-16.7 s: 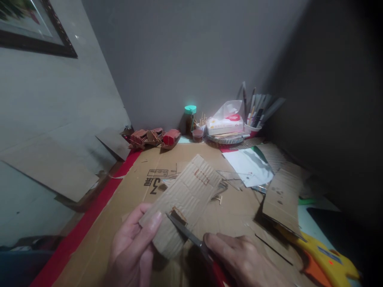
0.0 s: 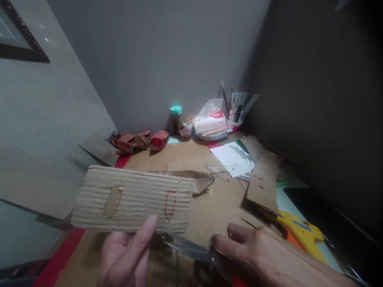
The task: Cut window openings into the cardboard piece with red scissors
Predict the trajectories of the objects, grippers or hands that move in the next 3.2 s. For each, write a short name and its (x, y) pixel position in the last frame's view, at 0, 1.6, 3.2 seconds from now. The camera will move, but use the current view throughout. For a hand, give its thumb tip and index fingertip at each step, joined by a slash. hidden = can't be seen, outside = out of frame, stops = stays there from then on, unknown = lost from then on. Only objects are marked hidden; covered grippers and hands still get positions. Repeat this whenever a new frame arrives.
corrugated cardboard piece with window outlines: (135, 200) (124, 207) (143, 199)
red-handled scissors: (214, 261) hidden (219, 251)
left hand: (154, 211)/(153, 197) (158, 215)/(149, 204) (167, 216)/(165, 217)

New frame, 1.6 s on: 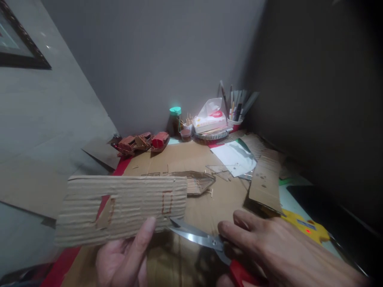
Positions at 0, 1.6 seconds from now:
corrugated cardboard piece with window outlines: (124, 209) (143, 200)
left hand: (159, 216)/(149, 205) (168, 217)/(166, 218)

